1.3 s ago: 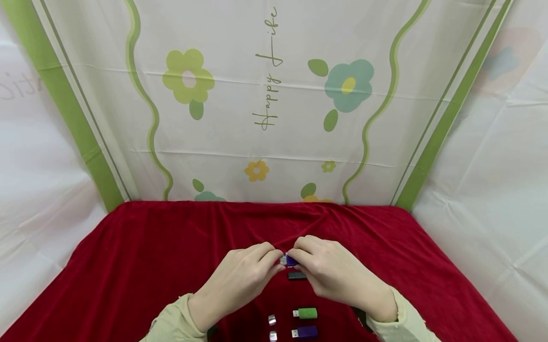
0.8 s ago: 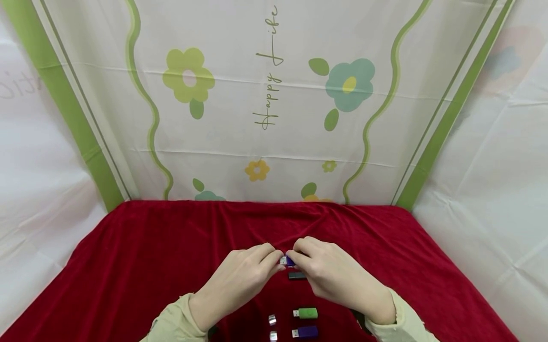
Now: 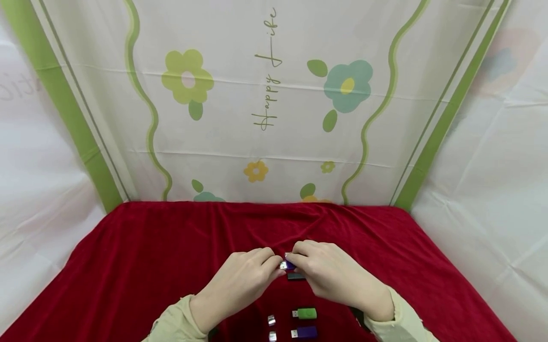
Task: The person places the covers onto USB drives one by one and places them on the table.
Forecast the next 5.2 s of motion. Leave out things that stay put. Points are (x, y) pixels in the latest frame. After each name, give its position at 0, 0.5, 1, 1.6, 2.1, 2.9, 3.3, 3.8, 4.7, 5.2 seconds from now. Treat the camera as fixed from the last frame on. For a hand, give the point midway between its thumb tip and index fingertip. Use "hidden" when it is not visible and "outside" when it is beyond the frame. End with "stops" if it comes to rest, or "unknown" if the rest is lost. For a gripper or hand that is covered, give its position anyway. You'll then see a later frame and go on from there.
purple USB drive: (290, 265) (298, 266) (299, 274) (296, 285) (295, 288) (296, 289) hidden hidden hidden (301, 289)
clear USB cap: (283, 265) (290, 266) (292, 275) (290, 286) (290, 288) (290, 289) hidden hidden hidden (292, 289)
green USB drive: (305, 313) (305, 313) (305, 313) (305, 313) (305, 313) (305, 313) (305, 313) (301, 314) (299, 311) (313, 278)
left hand: (280, 271) (272, 275) (264, 280) (262, 284) (262, 285) (263, 287) (262, 289) (259, 291) (258, 295) (263, 310)
right hand: (295, 268) (303, 270) (306, 277) (306, 288) (306, 290) (307, 290) (301, 306) (306, 315) (306, 314) (317, 284)

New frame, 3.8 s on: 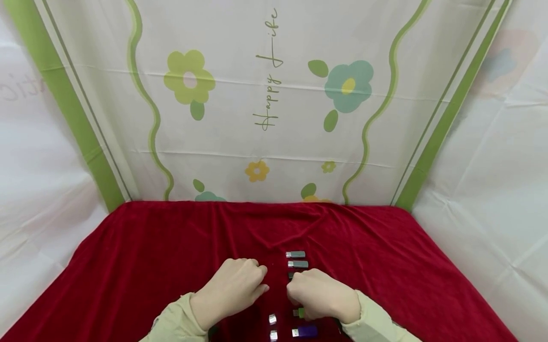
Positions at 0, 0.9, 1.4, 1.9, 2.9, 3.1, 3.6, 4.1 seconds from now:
green USB drive: (301, 313) (299, 309) (313, 277) (312, 275) (310, 275) (310, 274) (310, 273) (308, 258)
clear USB cap: (272, 319) (272, 319) (272, 319) hidden hidden hidden hidden (273, 253)
left hand: (259, 290) (258, 294) (264, 309) (270, 323) (268, 322) (269, 317) (268, 311) (276, 259)
right hand: (306, 314) (306, 313) (317, 283) (315, 280) (312, 281) (312, 280) (313, 279) (307, 264)

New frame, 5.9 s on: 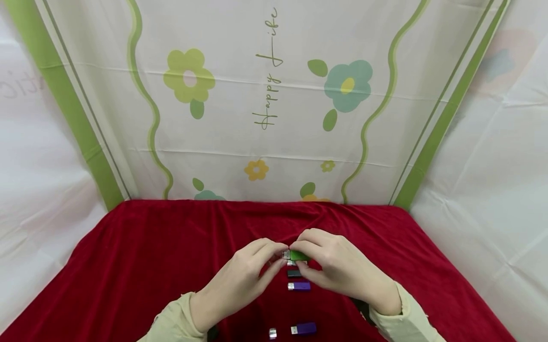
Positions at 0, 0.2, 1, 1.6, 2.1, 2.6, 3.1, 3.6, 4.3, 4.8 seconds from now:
green USB drive: (297, 256) (296, 252) (292, 249) (291, 251) (288, 252) (288, 255) (290, 260) (298, 265) (297, 296) (298, 302)
clear USB cap: (284, 255) (283, 252) (282, 249) (282, 251) (281, 252) (282, 255) (282, 260) (290, 264) (290, 297) (291, 302)
left hand: (288, 261) (288, 259) (284, 256) (284, 257) (284, 259) (283, 263) (282, 267) (279, 269) (271, 282) (271, 287)
right hand: (297, 260) (296, 257) (292, 256) (290, 257) (292, 256) (292, 260) (292, 264) (304, 269) (307, 294) (307, 296)

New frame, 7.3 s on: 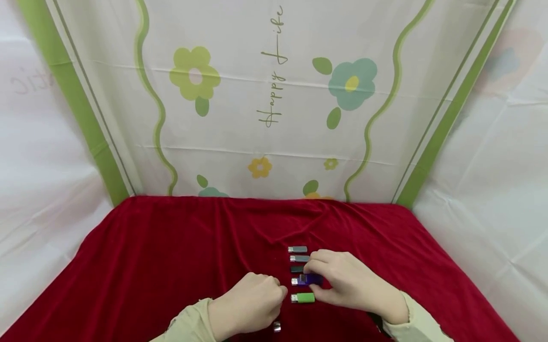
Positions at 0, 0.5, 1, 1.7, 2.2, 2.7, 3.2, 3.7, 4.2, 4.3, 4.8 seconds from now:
dark purple USB drive: (312, 278) (314, 276) (314, 276) (314, 277) (315, 276) (315, 277) (311, 280) (302, 261) (293, 254) (293, 253) (296, 245)
clear USB cap: (277, 327) hidden hidden hidden hidden hidden hidden hidden (262, 263) (261, 252) (267, 243)
left hand: (273, 308) (282, 333) (277, 335) (275, 332) (277, 332) (275, 332) (278, 332) (264, 313) (262, 273) (262, 261) (271, 250)
right hand: (311, 284) (313, 281) (312, 282) (313, 283) (314, 283) (313, 283) (311, 285) (300, 267) (291, 260) (290, 259) (292, 250)

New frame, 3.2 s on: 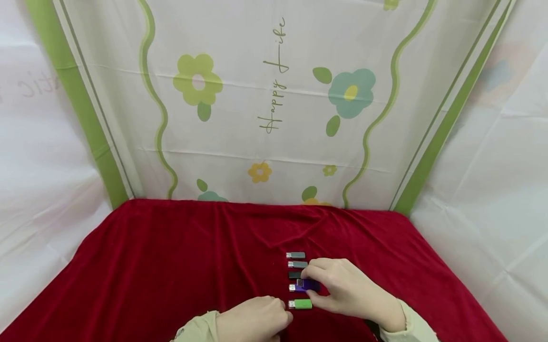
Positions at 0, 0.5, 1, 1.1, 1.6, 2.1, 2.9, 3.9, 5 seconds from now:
dark purple USB drive: (309, 284) (300, 266) (292, 258) (291, 257) (295, 249) (294, 250) (290, 256) (290, 253) (286, 258)
clear USB cap: hidden hidden (261, 267) (260, 256) (266, 247) (272, 250) (278, 254) (278, 252) (277, 257)
left hand: (275, 336) (262, 317) (261, 277) (261, 265) (270, 254) (276, 257) (279, 262) stops
right hand: (308, 290) (298, 272) (289, 264) (289, 263) (291, 254) (290, 254) (287, 262) (289, 258) (285, 264)

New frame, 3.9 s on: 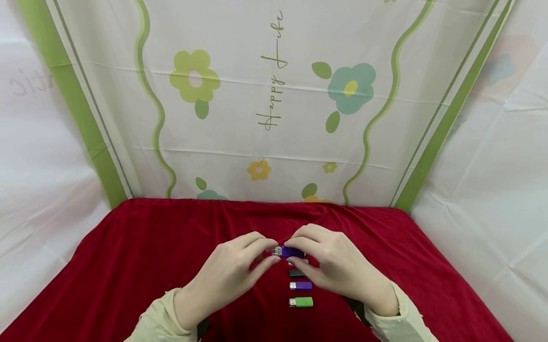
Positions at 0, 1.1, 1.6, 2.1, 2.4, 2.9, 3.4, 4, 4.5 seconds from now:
dark purple USB drive: (289, 252) (285, 257) (285, 259) (284, 263) (286, 264) (285, 272) (297, 297) (295, 315) hidden
clear USB cap: (277, 251) (276, 256) (277, 259) (276, 263) (278, 264) (277, 272) (289, 298) (288, 315) hidden
left hand: (278, 258) (278, 262) (278, 265) (277, 270) (278, 271) (268, 277) (261, 276) (262, 281) unknown
right hand: (288, 258) (284, 264) (286, 263) (286, 267) (286, 269) (287, 277) (301, 303) (299, 320) unknown

